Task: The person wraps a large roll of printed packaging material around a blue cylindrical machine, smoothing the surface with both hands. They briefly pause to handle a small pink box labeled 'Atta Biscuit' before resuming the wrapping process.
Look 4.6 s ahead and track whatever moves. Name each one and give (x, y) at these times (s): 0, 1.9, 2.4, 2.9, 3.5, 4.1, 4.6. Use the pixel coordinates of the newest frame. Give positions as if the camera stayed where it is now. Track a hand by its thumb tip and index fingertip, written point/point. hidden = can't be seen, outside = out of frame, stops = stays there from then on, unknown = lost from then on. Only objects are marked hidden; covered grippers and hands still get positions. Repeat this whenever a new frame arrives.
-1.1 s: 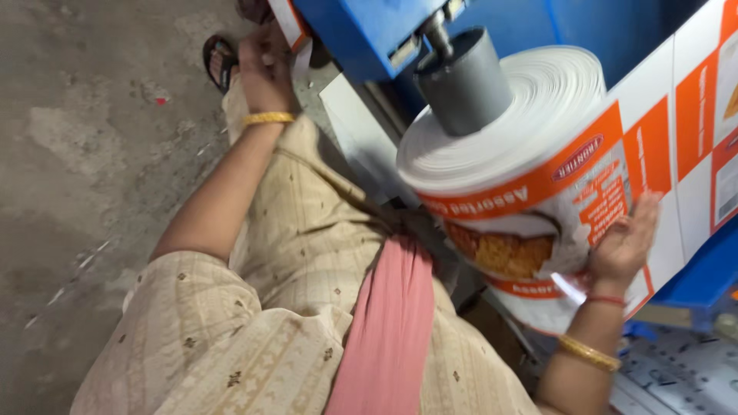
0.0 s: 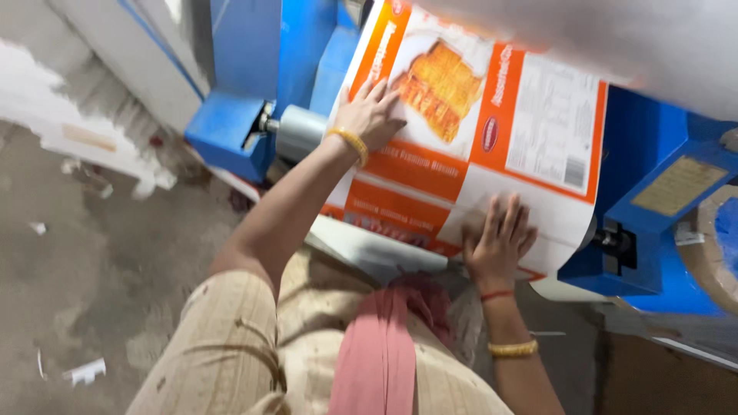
roll of orange and white printed cookie packaging: (461, 173) (487, 193) (479, 179) (458, 184) (461, 186) (458, 180) (450, 162)
left hand: (404, 120)/(398, 88) (500, 220)/(514, 184) unknown
right hand: (465, 227)/(497, 197) (573, 212)/(599, 200) (513, 246)/(549, 228) (447, 185)/(468, 147) (504, 139)/(510, 118) (559, 168)/(574, 151) (525, 225)/(556, 205)

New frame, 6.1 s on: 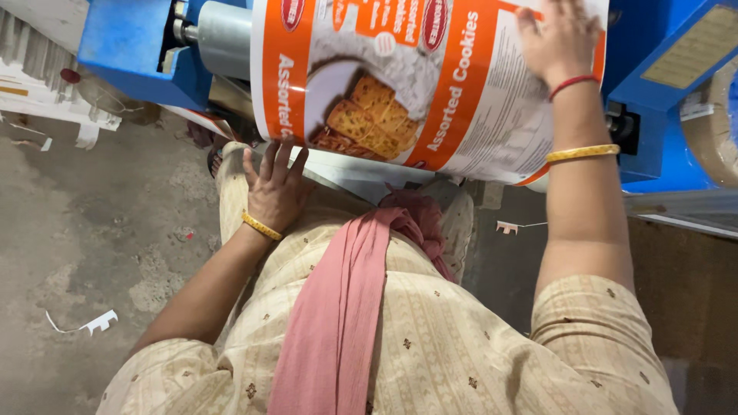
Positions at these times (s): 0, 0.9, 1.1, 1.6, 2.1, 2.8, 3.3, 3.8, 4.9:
left hand: (313, 186)/(304, 149) (441, 78)/(443, 26) (349, 14)/(342, 1) (311, 67)/(286, 14) (303, 146)/(284, 101) (370, 162)/(379, 129) (422, 78)/(422, 23) (312, 49)/outside (322, 178)/(312, 143)
right hand: (518, 15)/outside (499, 135)/(543, 106) (493, 156)/(534, 134) (412, 142)/(424, 102) (442, 44)/outside (531, 91)/(562, 58) (483, 164)/(522, 140) (448, 169)/(464, 142) (559, 72)/(574, 45)

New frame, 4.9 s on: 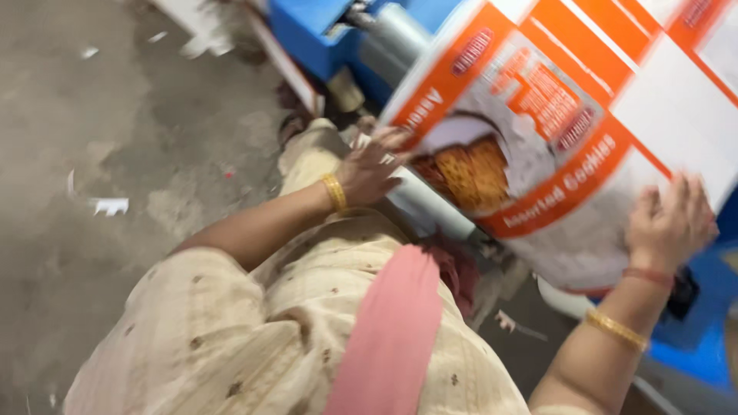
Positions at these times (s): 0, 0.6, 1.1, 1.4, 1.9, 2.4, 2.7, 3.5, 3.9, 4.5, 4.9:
roll of orange and white printed cookie packaging: (542, 156) (552, 153) (560, 152) (567, 156) (558, 154) (559, 151) (560, 134) (563, 115) (587, 115) (564, 144) (555, 139)
left hand: (403, 184)/(414, 151) (540, 205)/(578, 174) (500, 89)/(510, 36) (470, 136)/(484, 83) (402, 162)/(431, 142) (387, 181)/(410, 154) (458, 182)/(490, 167) (498, 65)/(505, 6) (469, 72)/(486, 11) (393, 160)/(411, 126) (381, 172)/(399, 147)
right hand: (651, 197)/(674, 182) (583, 239)/(627, 229) (582, 253)/(598, 246) (518, 169)/(551, 140) (612, 127)/(635, 104) (676, 174)/(685, 177) (655, 197)/(696, 187) (570, 240)/(604, 237) (545, 185)/(587, 162) (471, 137)/(498, 97) (633, 124)/(657, 108)

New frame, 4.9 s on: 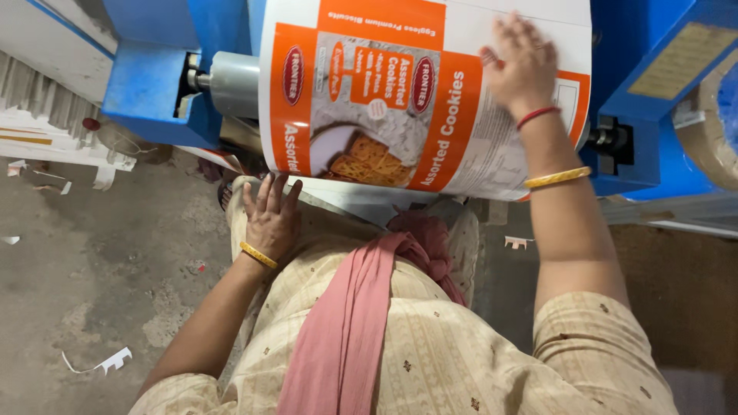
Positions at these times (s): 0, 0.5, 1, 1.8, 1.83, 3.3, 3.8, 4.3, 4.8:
roll of orange and white printed cookie packaging: (424, 101) (416, 99) (415, 96) (427, 108) (426, 108) (421, 79) (430, 100) (433, 77) (423, 89)
left hand: (299, 211)/(299, 183) (392, 174)/(405, 140) (402, 104)/(400, 57) (316, 153)/(300, 110) (316, 158)/(299, 116) (434, 136)/(444, 88) (341, 56)/(318, 11) (316, 117)/(292, 69) (295, 180)/(283, 145)
right hand: (483, 50)/(498, 21) (510, 110)/(534, 74) (481, 177)/(514, 153) (352, 162)/(356, 117) (344, 163)/(346, 118) (465, 135)/(499, 103) (481, 147)/(502, 113) (357, 110)/(376, 52) (392, 46)/outside

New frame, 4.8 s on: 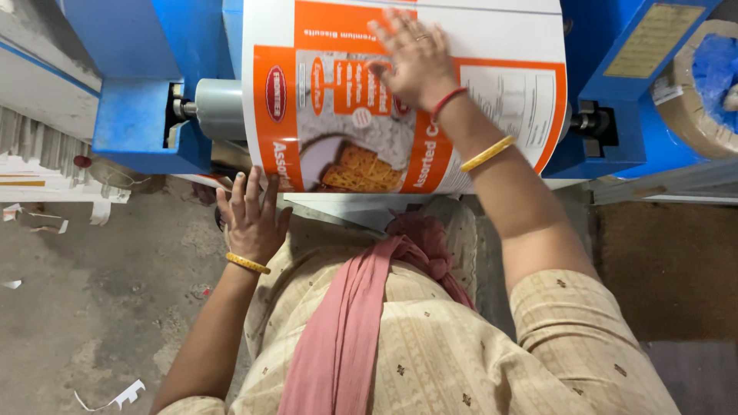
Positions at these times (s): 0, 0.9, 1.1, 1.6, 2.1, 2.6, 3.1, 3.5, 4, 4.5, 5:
roll of orange and white printed cookie packaging: (404, 106) (388, 108) (388, 102) (407, 101) (408, 100) (406, 106) (402, 110) (391, 108) (385, 103) (392, 134) (407, 109)
left hand: (289, 207)/(274, 175) (395, 169)/(406, 133) (421, 137)/(426, 94) (303, 71)/(281, 34) (300, 151)/(276, 105) (297, 210)/(285, 175) (311, 201)/(305, 175) (390, 165)/(394, 123) (308, 86)/(282, 45) (307, 189)/(280, 144) (308, 217)/(293, 178)
right hand: (368, 69)/(377, 23) (485, 99)/(489, 63) (477, 122)/(489, 91) (473, 154)/(487, 131) (338, 120)/(343, 64) (414, 41)/(436, 6) (488, 64)/(501, 40) (476, 122)/(494, 88) (459, 177)/(482, 152) (375, 204)/(373, 162) (330, 136)/(322, 86)

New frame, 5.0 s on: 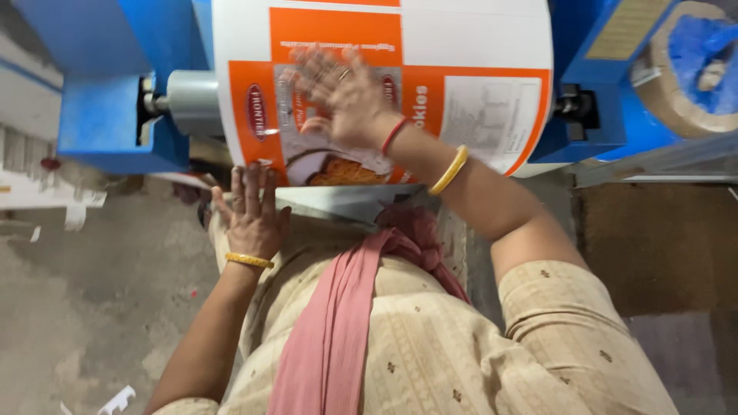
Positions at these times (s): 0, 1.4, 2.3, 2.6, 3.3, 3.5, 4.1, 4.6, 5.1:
roll of orange and white printed cookie packaging: (383, 95) (365, 89) (389, 65) (392, 103) (381, 81) (378, 84) (386, 90) (392, 89) (393, 86)
left hand: (288, 210)/(269, 171) (314, 71)/(294, 25) (266, 149)/(238, 112) (273, 211)/(262, 188) (336, 176)/(336, 148) (351, 134)/(341, 103) (403, 138)/(391, 110) (299, 57)/(273, 18) (290, 109)/(254, 62)
right hand: (303, 125)/(291, 73) (444, 143)/(472, 108) (307, 93)/(313, 24) (352, 72)/(364, 24) (468, 42)/(486, 13) (467, 74)/(490, 40) (444, 124)/(474, 82) (468, 120)/(494, 83) (372, 140)/(385, 85)

